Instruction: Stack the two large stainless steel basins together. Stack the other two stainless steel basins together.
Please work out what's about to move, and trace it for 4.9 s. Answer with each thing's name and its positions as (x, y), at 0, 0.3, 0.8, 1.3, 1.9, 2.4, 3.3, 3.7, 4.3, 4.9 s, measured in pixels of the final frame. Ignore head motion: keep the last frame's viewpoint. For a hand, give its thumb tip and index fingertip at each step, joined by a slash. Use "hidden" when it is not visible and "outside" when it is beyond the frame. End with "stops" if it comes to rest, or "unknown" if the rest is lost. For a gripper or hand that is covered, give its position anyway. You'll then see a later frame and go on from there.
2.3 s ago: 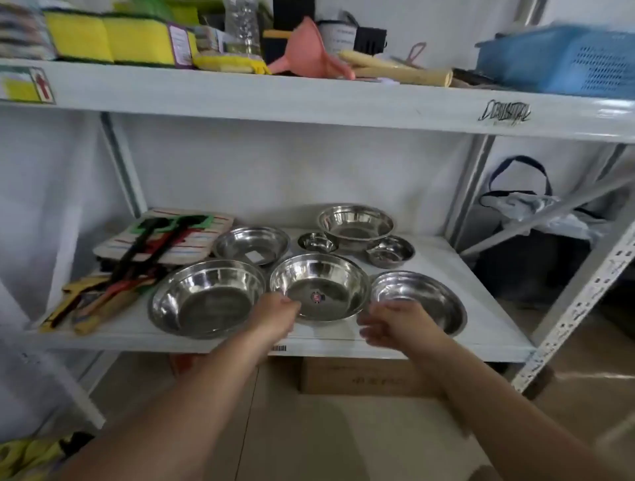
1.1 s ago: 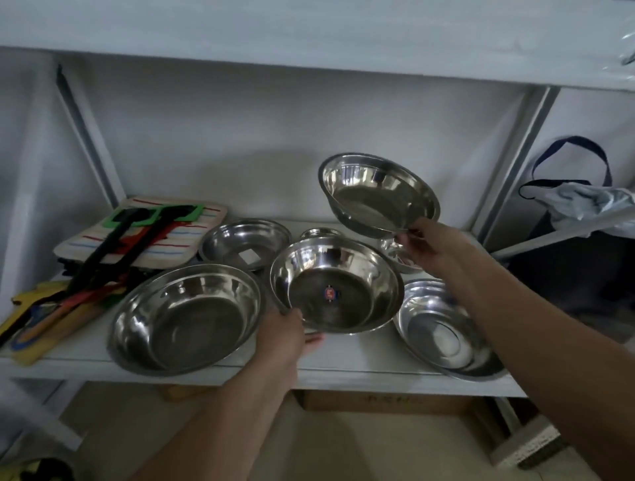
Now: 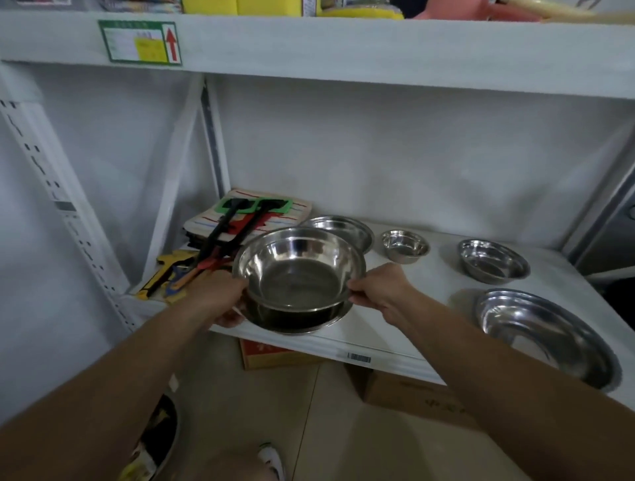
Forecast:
large stainless steel basin: (299, 270) (298, 290) (286, 280) stops
large steel basin with red sticker: (296, 315) (297, 297) hidden hidden hidden hidden hidden hidden hidden hidden
medium steel basin with white label: (341, 232) (341, 232) (341, 232) (338, 231) (427, 239) (467, 278) (498, 319) (496, 295) hidden hidden
medium stainless steel basin: (546, 337) (546, 337) (546, 337) (546, 337) (546, 337) (560, 344) (518, 282) (506, 288) (421, 311) (418, 314)
left hand: (247, 281)/(249, 296) (247, 295)/(235, 314) (286, 239)/(279, 246) (304, 231)/(299, 234) (379, 238)/(376, 237) (417, 283)/(411, 278) (444, 279)/(455, 278) (434, 263)/(445, 282) (365, 312)/(370, 307) (367, 316)/(371, 314)
right hand: (347, 287)/(353, 284) (346, 309)/(350, 307) (375, 286)/(383, 291) (395, 279)/(395, 275) (491, 350)/(489, 351) (555, 380)/(554, 383) (592, 311)/(579, 320) (559, 315)/(574, 309) (471, 328)/(477, 319) (469, 330)/(476, 321)

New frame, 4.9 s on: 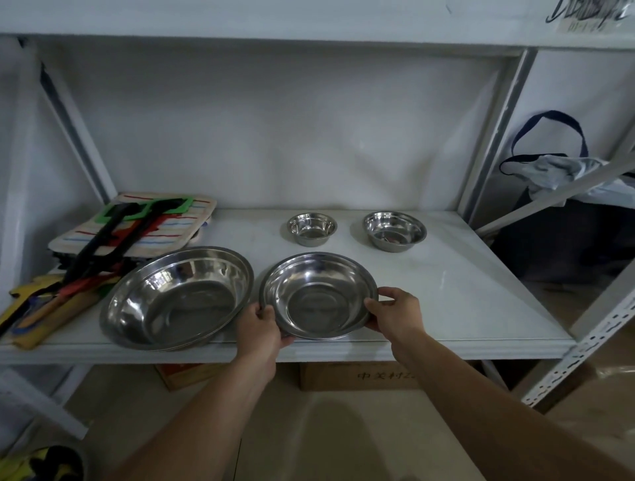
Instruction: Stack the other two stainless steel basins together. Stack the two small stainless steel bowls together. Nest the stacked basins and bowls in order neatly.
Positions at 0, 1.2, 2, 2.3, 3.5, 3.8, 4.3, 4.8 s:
medium stainless steel basin: (319, 296) (324, 295) (324, 295) (324, 295) (324, 295) (324, 295) (324, 295) (293, 220)
small steel bowl with sticker: (394, 230) (399, 231) (430, 297) (428, 297) (423, 297) stops
smallest steel bowl: (312, 228) (312, 227) (379, 216) (418, 222) (519, 295) stops
left hand: (266, 308)/(273, 304) (297, 232)/(296, 232) (351, 227)/(356, 228) (391, 232)/(394, 234) (494, 313)/(489, 325) (322, 319)/(328, 325) (272, 313)/(281, 318) (236, 221)/(240, 228)
right hand: (368, 302)/(376, 291) (417, 246)/(416, 244) (459, 335)/(464, 332) (468, 323)/(461, 336) (526, 351)/(515, 346) (462, 327)/(452, 331) (377, 263)/(375, 257) (352, 215)/(354, 222)

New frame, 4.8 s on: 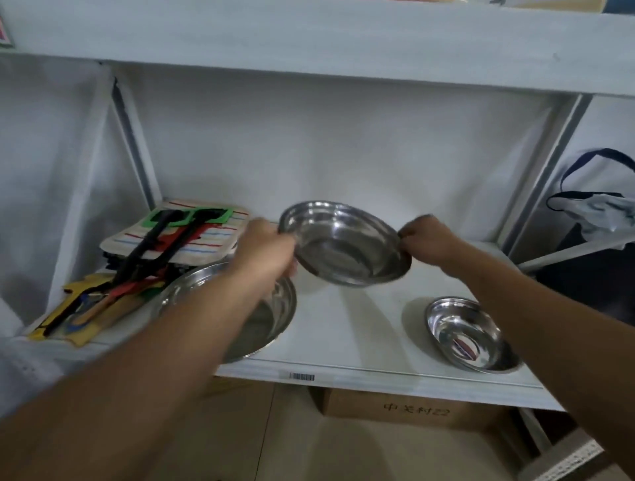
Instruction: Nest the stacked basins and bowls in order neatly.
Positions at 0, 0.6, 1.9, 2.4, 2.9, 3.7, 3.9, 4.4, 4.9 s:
large stainless steel basin: (243, 315) (243, 315) (332, 292) (354, 306) stops
large stainless steel basin: hidden hidden (332, 300) (353, 313) hidden hidden hidden hidden hidden
medium stainless steel basin: (343, 244) (222, 298) (333, 291) (354, 304) stops
small steel bowl with sticker: (470, 335) (470, 335) (470, 335) (470, 335) (470, 335) (477, 282) (395, 260) (358, 303) (350, 308)
smallest steel bowl: (573, 342) (573, 342) (573, 342) (573, 342) (573, 342) (563, 330) (542, 308) (436, 256) (352, 299)
left hand: (289, 241)/(292, 248) (163, 294)/(155, 308) (269, 281)/(274, 284) (286, 295)/(291, 298) (443, 339)/(450, 352) (447, 307)/(448, 305) (369, 277)/(367, 277) (320, 310)/(321, 310) (299, 301)/(303, 303)
right hand: (401, 243)/(400, 250) (285, 286)/(287, 291) (404, 295)/(398, 300) (423, 304)/(417, 314) (509, 325)/(506, 324) (578, 363)/(579, 366) (554, 337)/(555, 342) (460, 291)/(455, 290) (386, 310)/(382, 307)

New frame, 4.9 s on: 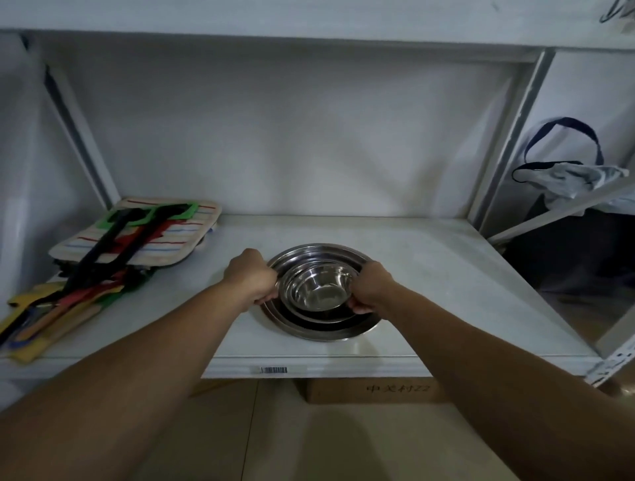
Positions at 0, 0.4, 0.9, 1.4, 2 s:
left hand: (265, 293)/(270, 295) (274, 267)/(260, 267) (297, 294)/(274, 279) (296, 293)/(268, 276) (293, 289)/(277, 277)
right hand: (356, 294)/(352, 292) (366, 268)/(370, 267) (350, 291)/(369, 276) stops

